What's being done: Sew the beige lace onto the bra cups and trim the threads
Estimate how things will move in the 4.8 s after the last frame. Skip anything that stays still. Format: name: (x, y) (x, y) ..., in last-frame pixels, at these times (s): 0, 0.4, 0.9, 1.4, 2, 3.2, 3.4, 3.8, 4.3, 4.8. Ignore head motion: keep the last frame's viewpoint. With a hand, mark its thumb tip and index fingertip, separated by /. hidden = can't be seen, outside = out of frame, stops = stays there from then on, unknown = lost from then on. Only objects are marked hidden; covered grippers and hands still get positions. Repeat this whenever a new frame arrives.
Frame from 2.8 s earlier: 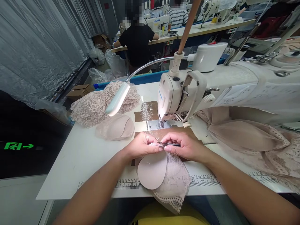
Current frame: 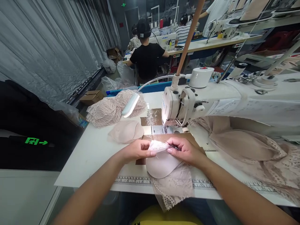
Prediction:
beige bra cup with lace: (168, 169) (171, 169) (185, 172) (183, 172) (184, 178) stops
beige bra cup with lace: (127, 131) (127, 132) (136, 156) (141, 160) (143, 164) (144, 161) stops
metal thread snips: (174, 147) (170, 151) (182, 147) (163, 140) (166, 141) (162, 140) (164, 142) (163, 143) (162, 143) (164, 141)
left hand: (157, 154)/(157, 152) (138, 129)/(136, 121) (148, 134)/(148, 135) (154, 146)/(155, 135) (157, 143)/(157, 146) (148, 147)/(148, 145) (153, 147)/(151, 144) (155, 144)/(157, 145) (156, 145)/(158, 147) (157, 145)/(156, 149)
right hand: (167, 149)/(167, 151) (170, 151)/(162, 148) (176, 149)/(173, 150) (156, 141)/(164, 146) (163, 144)/(158, 141) (156, 142)/(158, 145) (156, 144)/(162, 149) (161, 137)/(157, 136) (157, 145)/(156, 144) (158, 142)/(158, 142)

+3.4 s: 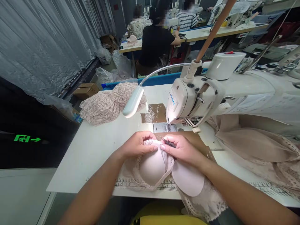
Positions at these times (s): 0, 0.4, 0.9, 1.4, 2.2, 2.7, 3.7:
beige bra cup with lace: (193, 183) (193, 183) (193, 183) (193, 183) (193, 183) (195, 182) (132, 165)
beige bra cup with lace: (151, 166) (152, 165) (153, 166) (152, 167) (148, 170) (151, 170) (97, 159)
metal thread snips: (170, 143) (169, 144) (168, 144) (170, 141) (170, 144) (213, 160) (139, 134)
left hand: (158, 149)/(155, 145) (160, 146)/(162, 145) (162, 147)/(162, 148) (163, 146)/(161, 150) (151, 135)/(154, 137) (152, 148)/(147, 150) (94, 150)/(98, 149)
right hand: (161, 145)/(167, 150) (167, 138)/(161, 136) (163, 146)/(161, 145) (163, 143)/(162, 143) (163, 146)/(159, 143) (203, 161)/(208, 165) (139, 140)/(138, 143)

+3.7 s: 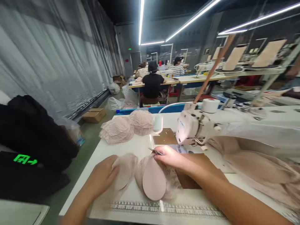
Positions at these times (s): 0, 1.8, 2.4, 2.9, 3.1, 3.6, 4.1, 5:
metal thread snips: (157, 152) outside (260, 192) (234, 180) (204, 192) (169, 197) (209, 174) (226, 176)
beige bra cup with lace: hidden hidden hidden hidden hidden hidden (169, 218) (188, 220)
beige bra cup with lace: (259, 167) (297, 163) outside (142, 184) (150, 194) (151, 196) (153, 165) (120, 163)
right hand: (157, 158)/(156, 161) outside (267, 198)/(248, 187) (248, 191)/(228, 180) (208, 202)/(191, 190) (176, 206)/(168, 209) (204, 175)/(201, 168) unknown

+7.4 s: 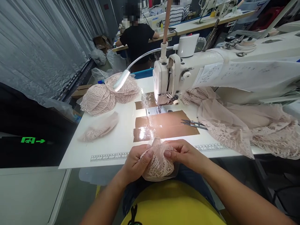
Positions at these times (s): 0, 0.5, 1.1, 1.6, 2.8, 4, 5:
beige bra cup with lace: (158, 161) (153, 152) (149, 163) (152, 158) (160, 156) (149, 117) (148, 110)
left hand: (150, 148)/(149, 163) (158, 163)/(158, 143) (148, 168)/(146, 147) (150, 160)/(149, 152) (160, 156)/(158, 150) (165, 125)/(162, 131) (157, 116)/(161, 111)
right hand: (166, 152)/(166, 159) (162, 147)/(165, 154) (154, 161)/(156, 160) (153, 150)/(159, 156) (160, 146)/(166, 151) (167, 122)/(165, 125) (171, 117)/(162, 117)

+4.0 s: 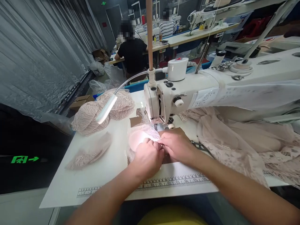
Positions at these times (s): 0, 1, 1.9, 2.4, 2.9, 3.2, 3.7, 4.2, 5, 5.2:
beige bra cup with lace: (143, 139) (142, 130) (141, 133) (137, 135) (121, 159) (121, 159) (125, 167) (91, 165) stops
beige bra cup with lace: (90, 153) (90, 153) (90, 153) (90, 153) (88, 155) (81, 170) (166, 195) (169, 186) (166, 212) (153, 206)
left hand: (161, 149)/(158, 155) (152, 136)/(157, 130) (153, 138)/(152, 126) (151, 140)/(145, 127) (104, 157)/(102, 147) (74, 185)/(84, 167) (129, 159)/(126, 153) (119, 189)/(116, 156) outside/(142, 171) unknown
right hand: (164, 144)/(162, 148) (168, 137)/(158, 136) (165, 137)/(156, 134) (163, 137)/(157, 135) (163, 138)/(157, 136) (155, 173)/(147, 142) (194, 209)/(165, 177) (168, 213)/(165, 215) (154, 208)/(151, 198) (153, 219)/(148, 218)

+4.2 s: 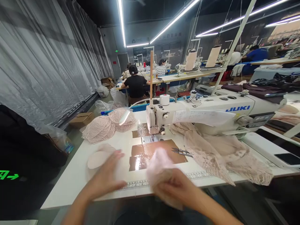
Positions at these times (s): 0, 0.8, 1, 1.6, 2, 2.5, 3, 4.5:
beige bra cup with lace: (163, 174) (161, 197) (152, 187) (158, 190) (157, 182) (148, 178) (145, 178) (159, 169)
left hand: (124, 181)/(123, 155) (136, 222)/(145, 161) outside/(149, 163) (141, 189)/(143, 184) (145, 181)/(146, 167) (139, 172)/(137, 162) (140, 177)/(139, 166) (133, 182)/(132, 181)
right hand: (161, 184)/(160, 189) (153, 184)/(150, 183) (152, 191)/(148, 192) (161, 190)/(156, 185) (157, 169)/(156, 154) (162, 176)/(168, 182) (153, 182)/(152, 171) (160, 161)/(161, 162)

